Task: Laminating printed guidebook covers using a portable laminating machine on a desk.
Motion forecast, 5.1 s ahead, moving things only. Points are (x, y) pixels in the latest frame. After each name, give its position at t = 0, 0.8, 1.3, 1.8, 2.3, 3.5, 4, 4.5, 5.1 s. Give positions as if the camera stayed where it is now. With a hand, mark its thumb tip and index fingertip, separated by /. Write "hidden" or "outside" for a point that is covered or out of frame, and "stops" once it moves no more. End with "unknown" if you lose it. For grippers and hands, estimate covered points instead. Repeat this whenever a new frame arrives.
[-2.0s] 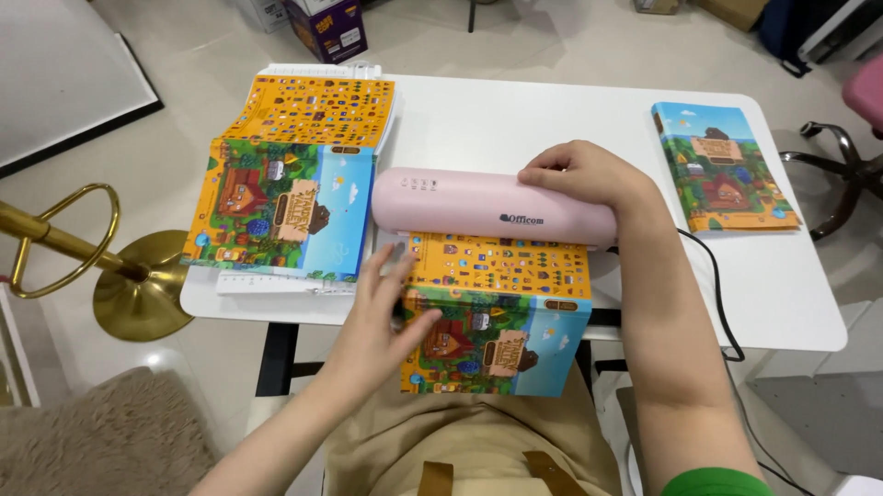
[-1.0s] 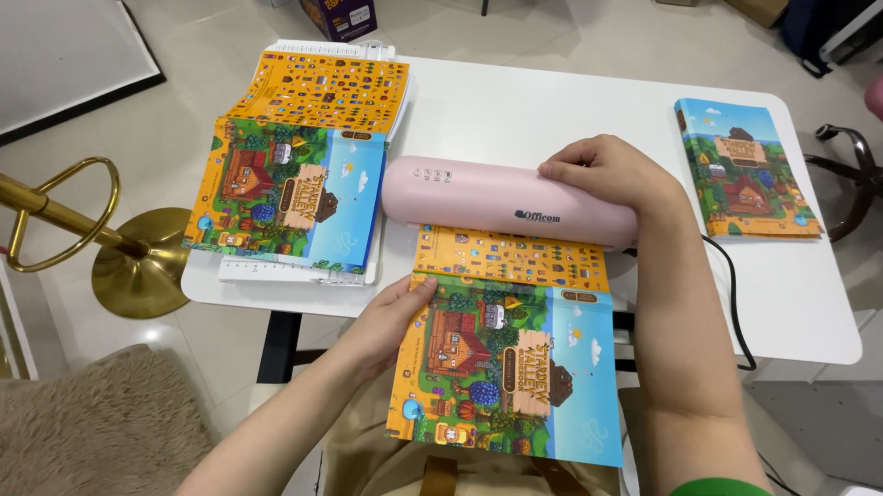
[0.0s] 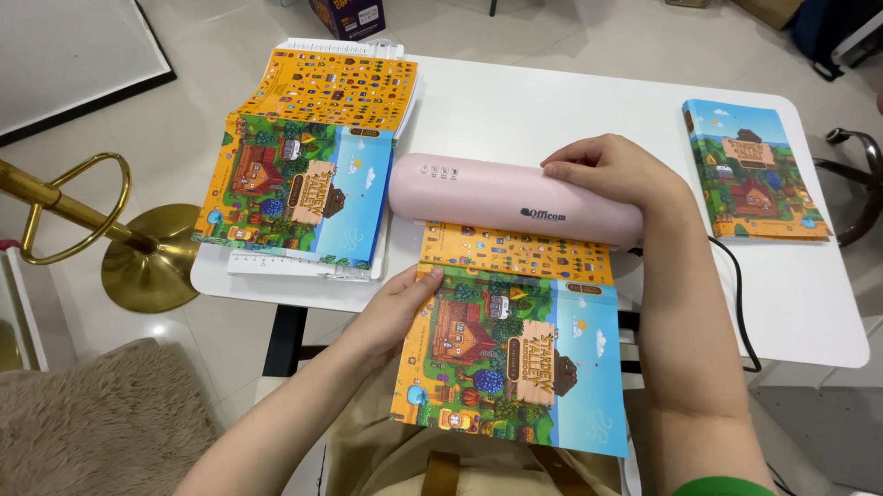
unfolded orange and blue illustrated guidebook cover: (515, 306) (514, 298) (512, 289) (513, 287) (514, 284) (511, 278) (513, 276) (515, 274) (517, 269)
left hand: (440, 268)/(458, 274) (440, 266)/(459, 274) (454, 310)/(460, 313) (455, 302)/(459, 310) (455, 300)/(461, 305) (452, 296)/(458, 301) (453, 295)/(456, 300) (453, 293)/(455, 300) (446, 293)/(456, 286)
right hand: (543, 167)/(544, 165) (542, 168)/(542, 167) (549, 162)/(552, 167) (549, 166)/(550, 169) (547, 163)/(551, 168) (550, 142)/(557, 169) (552, 143)/(557, 167) (553, 147)/(551, 148) (589, 273)/(595, 178)

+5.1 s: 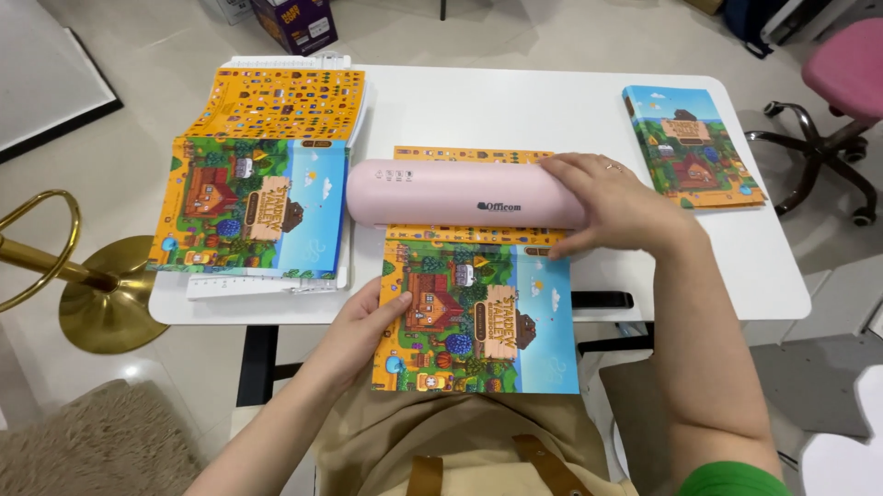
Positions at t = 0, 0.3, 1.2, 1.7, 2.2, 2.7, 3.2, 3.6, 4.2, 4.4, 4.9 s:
unfolded orange and blue illustrated guidebook cover: (477, 260) (478, 258) (478, 252) (477, 250) (477, 249) (476, 246) (475, 244) stops
left hand: (410, 292)/(421, 284) (402, 287)/(399, 252) (391, 252)/(397, 250) (394, 251)/(400, 247) (392, 247)/(398, 243) (392, 246)/(398, 242) (391, 246)/(397, 241) (418, 291)/(430, 285) (416, 290)/(430, 280) stops
right hand: (546, 257)/(542, 166) (572, 276)/(561, 177) (562, 239)/(552, 241) (560, 234)/(553, 241) (560, 233)/(552, 239) (554, 248)/(568, 183) (547, 250)/(564, 180) (549, 252)/(566, 179) (546, 247)/(565, 178) stops

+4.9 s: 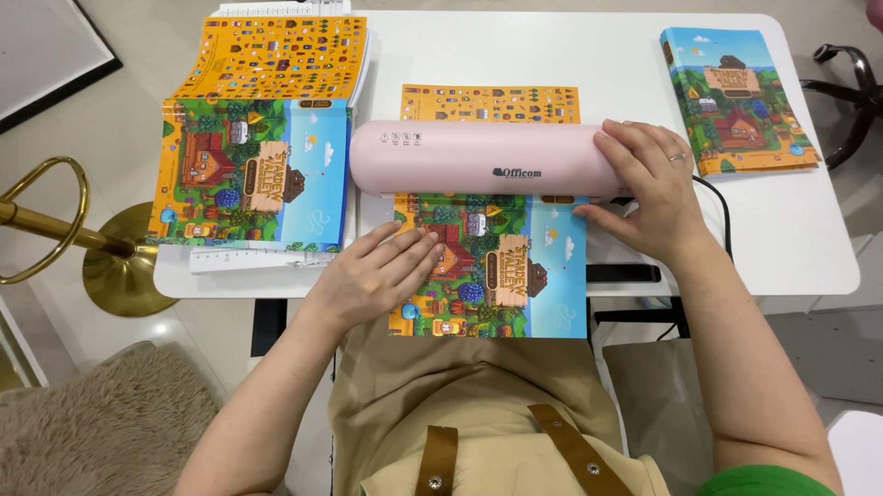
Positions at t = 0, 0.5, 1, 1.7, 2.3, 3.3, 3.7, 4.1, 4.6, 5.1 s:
unfolded orange and blue illustrated guidebook cover: (490, 205) (490, 204) (491, 203) (490, 202) (491, 199) (492, 195) (491, 192) stops
left hand: (428, 259)/(442, 249) (428, 256)/(441, 247) (429, 255)/(441, 244) (428, 250)/(440, 242) (429, 249)/(440, 238) (456, 323)/(469, 303) (486, 311)/(509, 280) (486, 305)/(512, 274) (481, 301)/(512, 270) (481, 296)/(513, 267)
right hand: (571, 209)/(595, 138) (574, 203)/(596, 138) (572, 208)/(596, 139) (576, 199)/(597, 139) stops

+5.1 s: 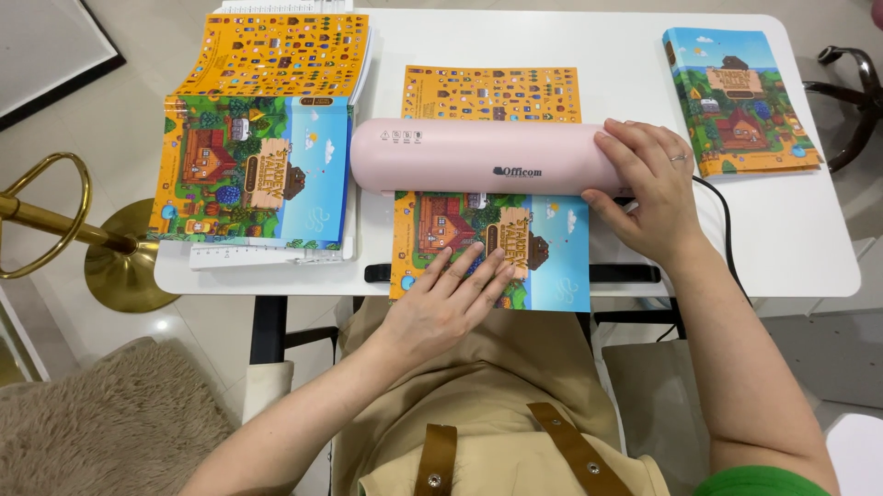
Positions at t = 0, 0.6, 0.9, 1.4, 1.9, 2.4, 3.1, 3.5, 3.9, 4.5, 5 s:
left hand: (480, 297)/(513, 267) (481, 293)/(514, 265) (483, 291)/(514, 263) (484, 287)/(514, 260) (485, 286)/(515, 259) (484, 283)/(515, 257) (484, 280)/(515, 254) (484, 279)/(513, 252) (485, 276)/(514, 248) stops

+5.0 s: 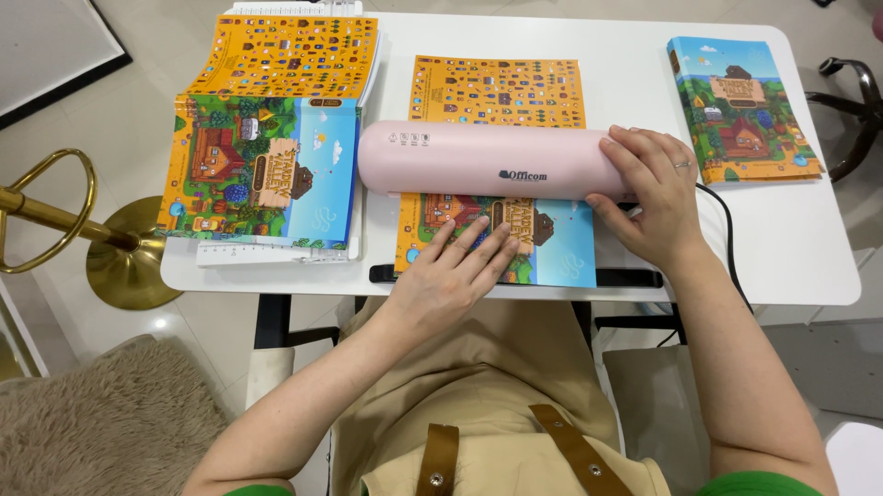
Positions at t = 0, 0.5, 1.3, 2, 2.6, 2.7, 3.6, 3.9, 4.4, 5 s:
unfolded orange and blue illustrated guidebook cover: (497, 171) (497, 169) (496, 168) (497, 165) (496, 164) (496, 163) (494, 159) stops
left hand: (484, 270)/(516, 243) (484, 268)/(516, 240) (485, 261)/(515, 234) (486, 255)/(518, 229) (477, 291)/(495, 195) (453, 276)/(447, 146) (445, 270)/(433, 143) (444, 266)/(433, 143) (443, 262)/(433, 144) (443, 257)/(434, 144)
right hand: (586, 197)/(603, 143) (587, 197)/(603, 142) (584, 199)/(602, 142) (584, 197)/(603, 141) (575, 229)/(603, 140) (581, 254)/(604, 143) (566, 270)/(585, 157) (565, 268)/(584, 157) stops

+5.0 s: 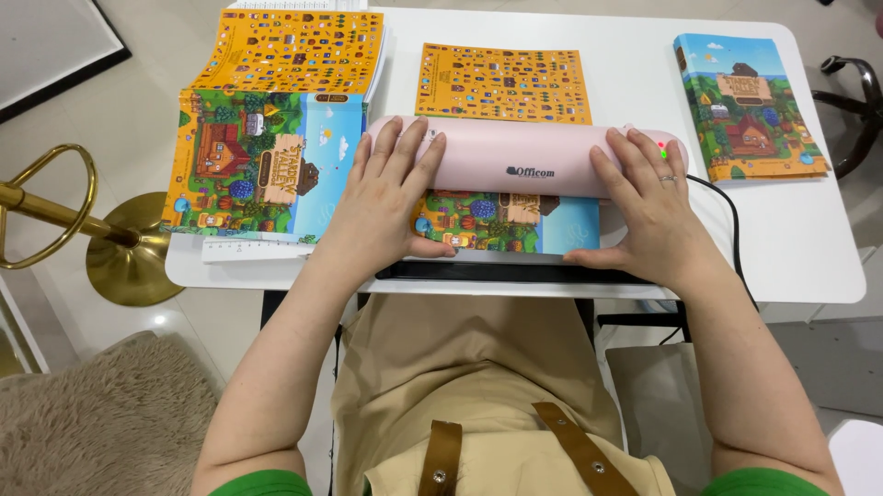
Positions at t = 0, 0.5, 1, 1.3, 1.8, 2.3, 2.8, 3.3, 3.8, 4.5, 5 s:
unfolded orange and blue illustrated guidebook cover: (502, 149) (503, 145) (502, 139) (501, 141) (505, 135) (504, 132) (506, 129) (510, 112) (510, 111) (511, 104) (509, 102)
left hand: (449, 253)/(441, 140) (450, 249)/(441, 140) (450, 248)/(440, 138) (453, 246)/(440, 140) (456, 241)/(440, 138) (479, 242)/(469, 132) (481, 236)/(473, 128) (476, 236)/(476, 130) (480, 231)/(473, 130) (479, 227)/(474, 129) (476, 224)/(473, 129)
right hand: (571, 259)/(594, 154) (571, 255)/(593, 154) (573, 251)/(595, 154) (582, 253)/(599, 156) (578, 238)/(600, 150) (584, 239)/(596, 147) (564, 90)/(593, 75) (580, 90)/(592, 74) (573, 95)/(573, 76) (571, 94)/(571, 86) (568, 97)/(566, 82)

